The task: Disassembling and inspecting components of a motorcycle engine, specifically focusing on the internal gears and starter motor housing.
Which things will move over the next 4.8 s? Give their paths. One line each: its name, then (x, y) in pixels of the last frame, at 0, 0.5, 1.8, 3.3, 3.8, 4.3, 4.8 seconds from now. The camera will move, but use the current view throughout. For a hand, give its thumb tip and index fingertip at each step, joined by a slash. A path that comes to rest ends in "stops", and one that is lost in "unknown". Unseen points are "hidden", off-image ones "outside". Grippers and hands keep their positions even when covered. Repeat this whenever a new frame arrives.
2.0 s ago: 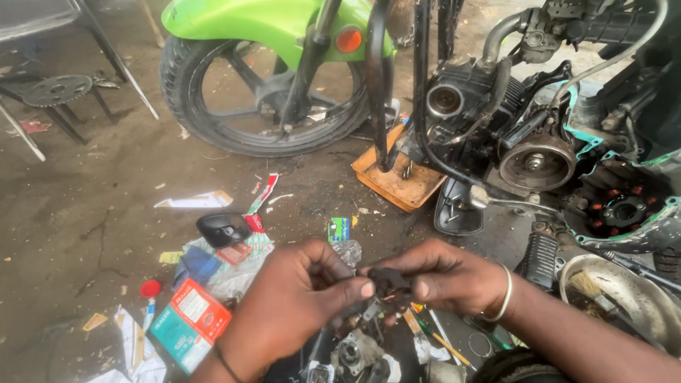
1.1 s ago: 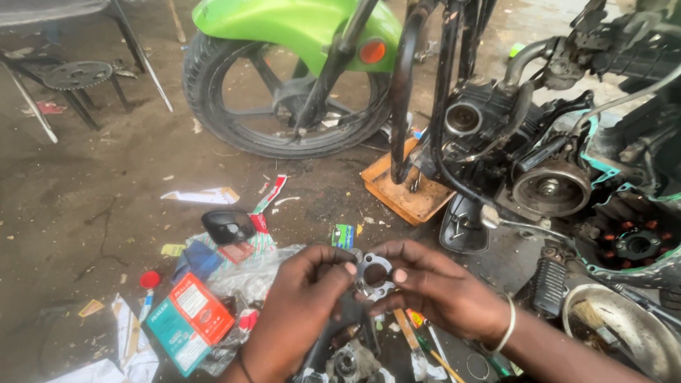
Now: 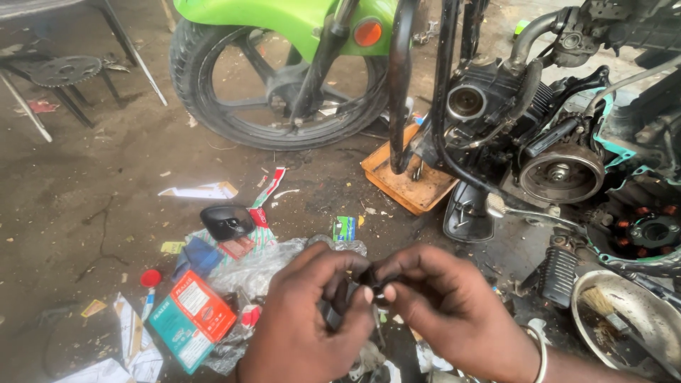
small black and silver brush holder plate: (372, 281) (384, 279) (390, 277) (395, 268) (397, 276) (403, 278) (398, 251)
left hand: (369, 297)/(364, 271) (380, 303)/(378, 271) (392, 292)/(385, 259) (384, 277)/(383, 262) (393, 279)/(391, 263) (397, 278)/(389, 279) (388, 277)/(387, 247)
right hand: (390, 297)/(382, 279) (401, 293)/(396, 277) (410, 295)/(409, 276) (407, 281)/(402, 264) (410, 289)/(399, 269) (412, 294)/(406, 276) (423, 249)/(415, 239)

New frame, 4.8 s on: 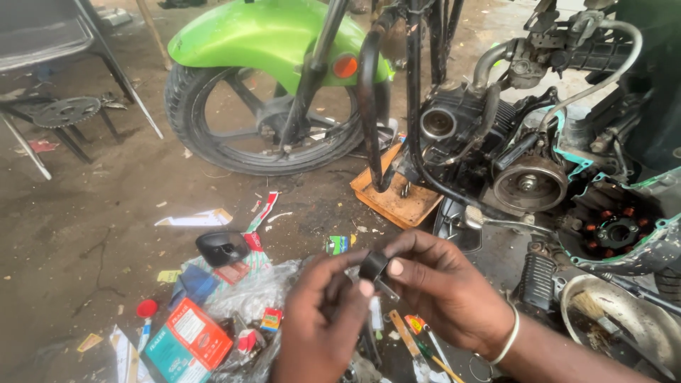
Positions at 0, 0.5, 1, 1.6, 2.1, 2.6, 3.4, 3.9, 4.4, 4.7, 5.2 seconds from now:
small black and silver brush holder plate: (375, 267) (375, 282) (379, 301) (372, 300) (359, 304) (366, 304) (359, 300) (362, 297) (363, 290) (374, 288) (372, 294)
left hand: (367, 292)/(366, 264) (379, 307)/(374, 289) (369, 304)/(360, 323) (359, 289)/(358, 318) (348, 283)/(362, 303) (348, 287)/(362, 301) (345, 313)/(351, 307) (351, 311)/(363, 304) (350, 303)/(359, 301) (358, 310)/(368, 297) (354, 302)/(363, 281)
right hand: (396, 264)/(389, 255) (397, 292)/(387, 268) (398, 313)/(398, 296) (393, 310)/(392, 292) (390, 324)/(377, 294) (401, 295)/(396, 280) (389, 287)/(386, 285) (378, 299)/(385, 298) (376, 291)/(380, 270) (381, 293)/(370, 267) (376, 306)/(360, 282)

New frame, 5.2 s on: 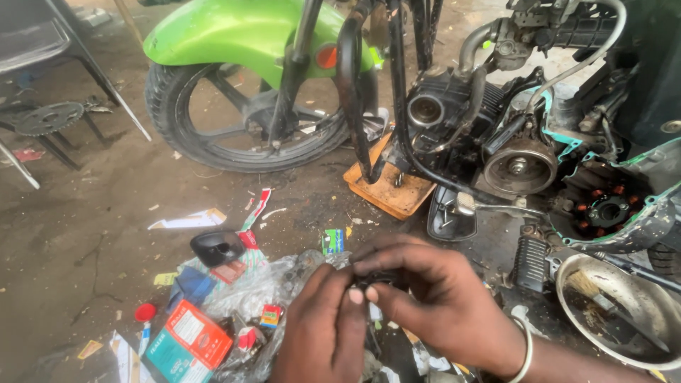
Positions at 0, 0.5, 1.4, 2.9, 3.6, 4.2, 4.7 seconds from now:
small black and silver brush holder plate: (372, 283) (372, 287) (377, 288) (370, 281) (342, 265) (351, 261) (314, 269)
left hand: (354, 292)/(363, 271) (364, 299)/(366, 272) (367, 297)/(379, 274) (361, 289)/(369, 283) (313, 258)/(337, 266) (337, 270)/(346, 257) (286, 276)/(294, 266)
right hand: (376, 295)/(360, 272) (380, 302)/(371, 288) (387, 296)/(368, 288) (373, 290)/(359, 278) (383, 264)/(349, 218) (354, 243)/(327, 268) (359, 262)/(347, 252)

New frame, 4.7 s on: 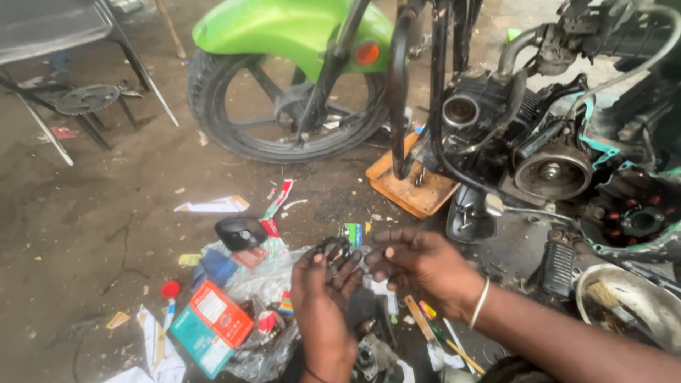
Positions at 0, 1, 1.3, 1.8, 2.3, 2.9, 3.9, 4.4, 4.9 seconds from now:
small black and silver brush holder plate: (343, 255) (362, 262) (367, 261) (371, 260) (372, 259) (375, 260) (372, 272) (377, 267) (375, 265)
left hand: (317, 261)/(323, 252) (348, 270)/(353, 252) (359, 271)/(361, 253) (361, 271)/(368, 250) (365, 272)/(374, 252) (369, 274)/(373, 255) (364, 289)/(358, 265) (367, 286)/(363, 255) (371, 284)/(364, 252)
right hand: (387, 252)/(375, 242) (389, 251)/(386, 232) (391, 251)/(389, 239) (387, 251)/(378, 242) (388, 254)/(375, 248) (392, 254)/(379, 248) (392, 277)/(377, 257) (399, 269)/(382, 257) (395, 268)/(382, 255)

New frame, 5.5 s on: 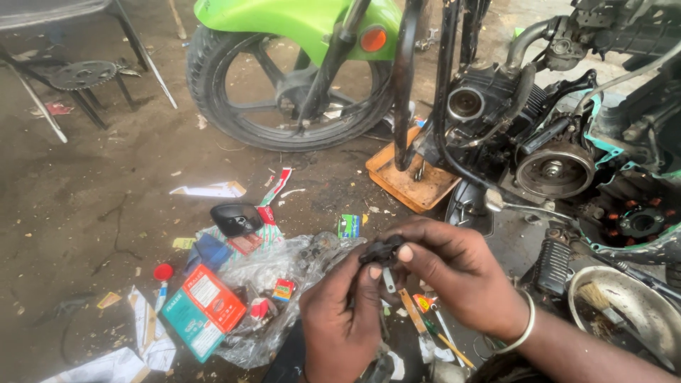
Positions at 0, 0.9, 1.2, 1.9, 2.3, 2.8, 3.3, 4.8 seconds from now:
small black and silver brush holder plate: (382, 252) (394, 242) (408, 250) (418, 293) (411, 265) (415, 284) (405, 258) (396, 250)
left hand: (376, 267)/(378, 240) (383, 275)/(378, 229) (386, 275)/(381, 237) (381, 301)/(380, 270) (383, 284)/(373, 257) (389, 298)/(380, 274) (379, 278)/(378, 251) (382, 278)/(367, 247)
right hand: (404, 256)/(384, 245) (395, 264)/(387, 234) (406, 268)/(408, 245) (409, 305)/(407, 294) (412, 296)/(398, 273) (399, 300)/(406, 290) (396, 278)/(392, 256) (403, 267)/(379, 242)

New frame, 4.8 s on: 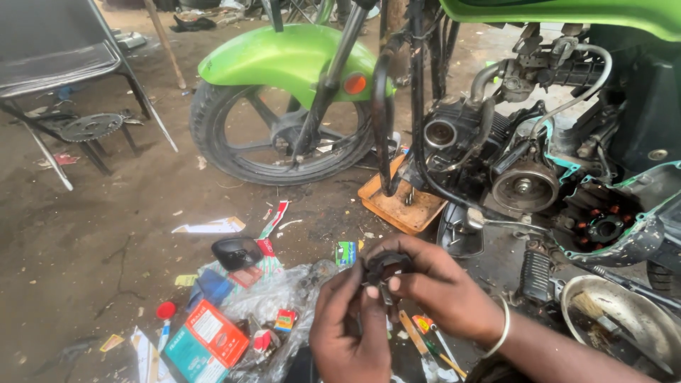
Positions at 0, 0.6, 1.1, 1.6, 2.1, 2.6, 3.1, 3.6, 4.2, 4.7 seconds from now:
small black and silver brush holder plate: (385, 268) (379, 264) (373, 263) (333, 254) (308, 365) outside outside stops
silver starter motor end housing: hidden hidden hidden (353, 363) (353, 363) outside outside outside outside outside
left hand: (375, 295)/(361, 267) (369, 289)/(368, 268) (369, 287)/(365, 271) (330, 268)/(325, 257) (295, 368)/(298, 360) outside outside stops
right hand: (392, 282)/(371, 262) (385, 266)/(383, 241) (387, 286)/(382, 270) (387, 247)/(388, 245) outside outside outside outside outside outside

